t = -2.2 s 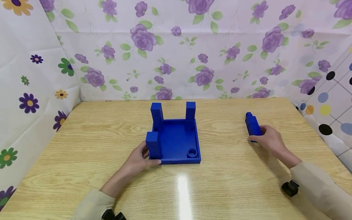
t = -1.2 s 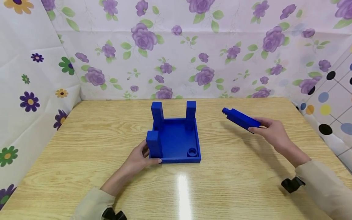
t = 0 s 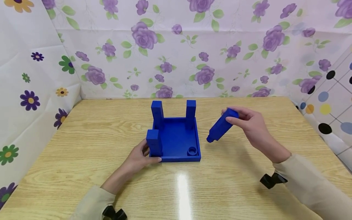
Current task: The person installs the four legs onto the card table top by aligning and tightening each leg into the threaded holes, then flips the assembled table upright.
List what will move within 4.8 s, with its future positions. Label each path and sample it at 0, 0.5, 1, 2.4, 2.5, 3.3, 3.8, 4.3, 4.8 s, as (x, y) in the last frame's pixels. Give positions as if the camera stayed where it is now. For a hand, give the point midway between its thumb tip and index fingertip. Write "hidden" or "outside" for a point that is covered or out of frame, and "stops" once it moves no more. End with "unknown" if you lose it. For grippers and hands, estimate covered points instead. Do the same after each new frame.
blue threaded table leg: (222, 125) (206, 130) (194, 138) (192, 140) stops
right hand: (223, 113) (201, 119) (187, 127) (187, 133) (187, 134) (185, 131) (188, 131) (188, 135) (188, 136)

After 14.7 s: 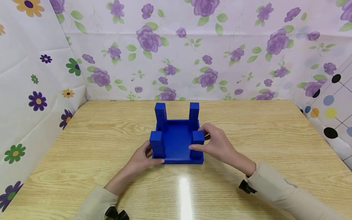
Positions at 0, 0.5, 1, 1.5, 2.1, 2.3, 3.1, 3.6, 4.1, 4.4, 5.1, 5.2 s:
blue square table top with legs: (179, 142) (179, 142) (179, 142) (179, 142) (179, 142) (179, 142) (179, 142) (179, 142) (179, 141) (179, 141) (179, 121) (180, 117)
blue threaded table leg: (197, 145) (197, 145) (197, 145) (196, 145) (196, 145) (197, 145) (197, 145) (197, 145) (197, 145) (197, 144) (203, 114) (205, 105)
right hand: (191, 141) (192, 135) (192, 137) (192, 139) (192, 139) (192, 139) (191, 139) (199, 140) (191, 149) (190, 149) (195, 126) (197, 120)

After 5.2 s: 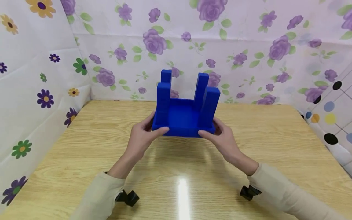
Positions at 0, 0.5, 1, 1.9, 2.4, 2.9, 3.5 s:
blue square table top with legs: (184, 118) (190, 109) (191, 124) (190, 127) (190, 127) (191, 121) hidden
blue threaded table leg: (208, 108) (209, 83) (208, 96) (207, 100) (206, 100) (206, 93) hidden
left hand: (160, 118) (167, 109) (167, 110) (165, 121) (167, 125) (166, 117) unknown
right hand: (200, 122) (206, 108) (205, 112) (208, 123) (208, 125) (210, 116) unknown

